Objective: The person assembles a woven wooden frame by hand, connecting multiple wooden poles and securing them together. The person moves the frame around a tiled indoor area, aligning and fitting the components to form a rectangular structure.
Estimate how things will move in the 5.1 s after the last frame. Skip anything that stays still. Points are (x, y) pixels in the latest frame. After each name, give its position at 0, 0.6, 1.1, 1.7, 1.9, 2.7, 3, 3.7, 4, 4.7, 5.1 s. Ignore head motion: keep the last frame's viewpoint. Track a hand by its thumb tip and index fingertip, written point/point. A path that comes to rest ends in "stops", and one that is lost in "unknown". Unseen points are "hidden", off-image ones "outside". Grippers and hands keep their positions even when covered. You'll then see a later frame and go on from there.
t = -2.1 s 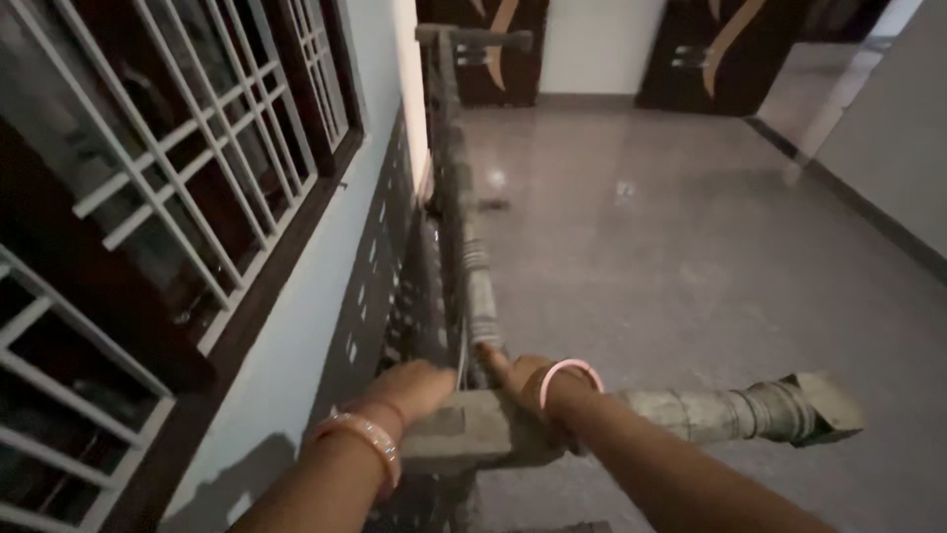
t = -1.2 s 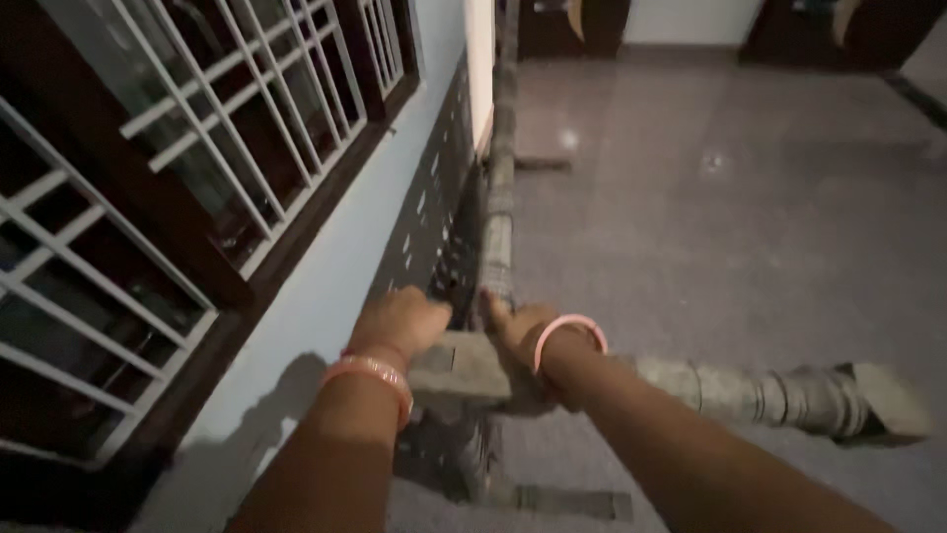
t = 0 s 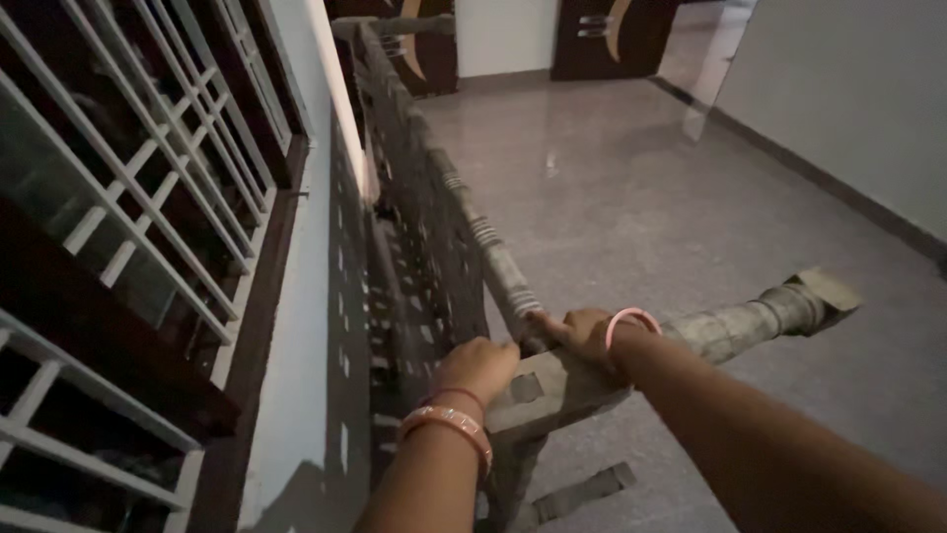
woven wooden cot frame: (444, 259) (414, 277) (402, 340) (447, 332) (456, 337) (472, 329) (465, 314) (555, 273) (629, 263) (571, 190) (472, 212)
left hand: (512, 341)/(503, 351) (416, 378)/(409, 382) (394, 497)/(384, 496) (439, 501)/(423, 511) (389, 489)/(375, 511) (394, 478)/(381, 507) (379, 483)/(366, 519) (601, 326)/(559, 299) (604, 306)/(558, 278) (552, 196)/(508, 163) (437, 321)/(364, 330)
right hand: (535, 316)/(564, 349) (445, 357)/(486, 376) (412, 487)/(473, 496) (476, 493)/(515, 513) (451, 499)/(504, 508) (471, 493)/(521, 503) (470, 502)/(506, 509) (730, 298)/(685, 268) (694, 257)/(659, 227) (580, 163)/(535, 138) (485, 163)/(445, 155)

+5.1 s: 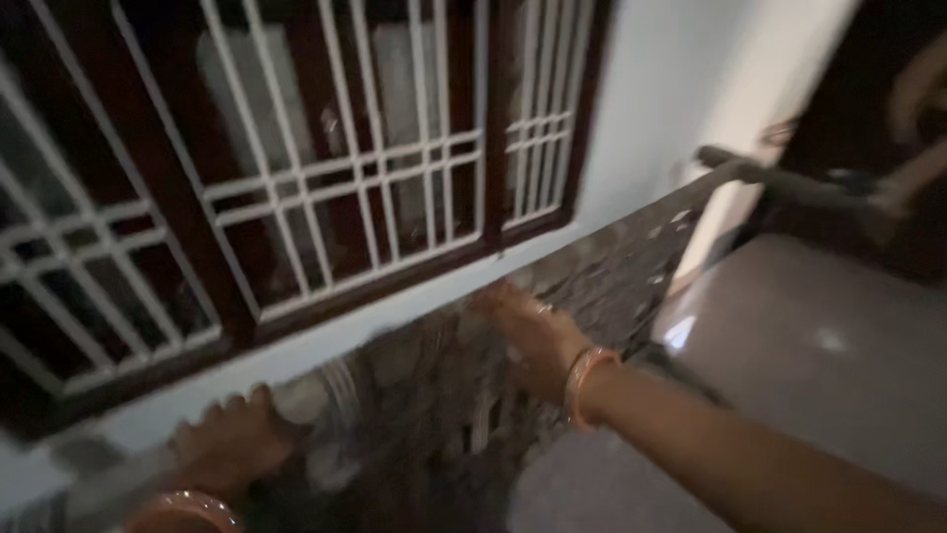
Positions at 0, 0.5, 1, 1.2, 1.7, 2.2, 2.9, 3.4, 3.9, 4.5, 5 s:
woven wooden cot frame: (466, 400) (451, 403) (423, 391) (404, 395) (396, 384) (397, 368) (368, 348) (375, 353) (447, 323) (455, 326) (446, 320)
left hand: (310, 437)/(271, 376) (284, 462)/(248, 416) (300, 434)/(291, 425) (307, 427)/(317, 407) (307, 432)/(321, 409) (313, 420)/(325, 399) (279, 368)/(298, 350) (286, 371)/(295, 344) (481, 290)/(475, 277) (476, 308)/(465, 311) (470, 309)/(475, 309)
right hand: (524, 372)/(477, 323) (361, 408)/(326, 353) (326, 424)/(319, 404) (329, 420)/(320, 400) (322, 434)/(317, 406) (319, 419)/(314, 388) (307, 364)/(302, 337) (337, 355)/(327, 336) (439, 314)/(423, 304) (481, 291)/(468, 287) (490, 291)/(483, 292)

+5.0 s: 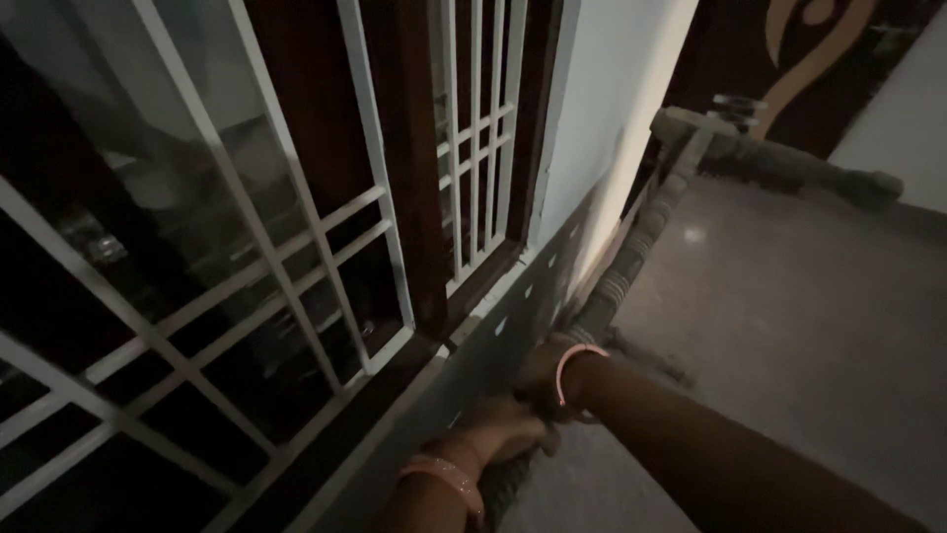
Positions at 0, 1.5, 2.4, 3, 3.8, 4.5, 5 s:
woven wooden cot frame: (511, 466) (526, 439) (639, 361) (669, 241) (674, 188) stops
left hand: (550, 446)/(532, 422) (544, 424)/(529, 413) (619, 309)/(610, 277) (683, 200)/(677, 172) (686, 176)/(669, 184) (698, 167)/(689, 178) (701, 167)/(694, 178)
right hand: (564, 405)/(544, 399) (561, 394)/(532, 373) (672, 300)/(622, 269) (808, 175)/(789, 126) (734, 151)/(737, 133) (729, 156)/(731, 150) (736, 150)/(737, 144)

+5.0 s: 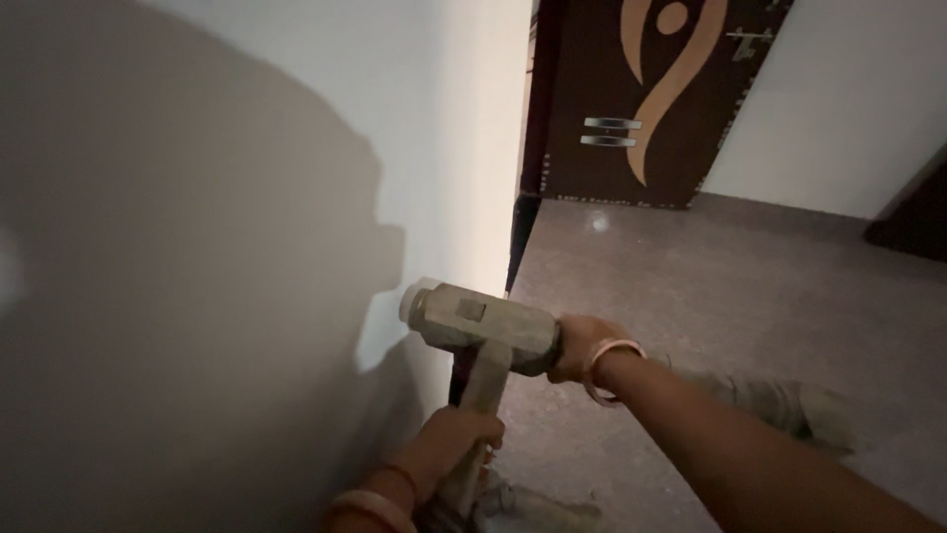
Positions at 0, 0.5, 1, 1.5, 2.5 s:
woven wooden cot frame: (456, 489) (452, 497) (458, 513) outside outside
left hand: (500, 431)/(495, 443) (494, 427)/(488, 437) (490, 424)/(460, 403) outside outside
right hand: (556, 378)/(560, 351) (546, 381)/(556, 346) (545, 369)/(551, 330) outside outside

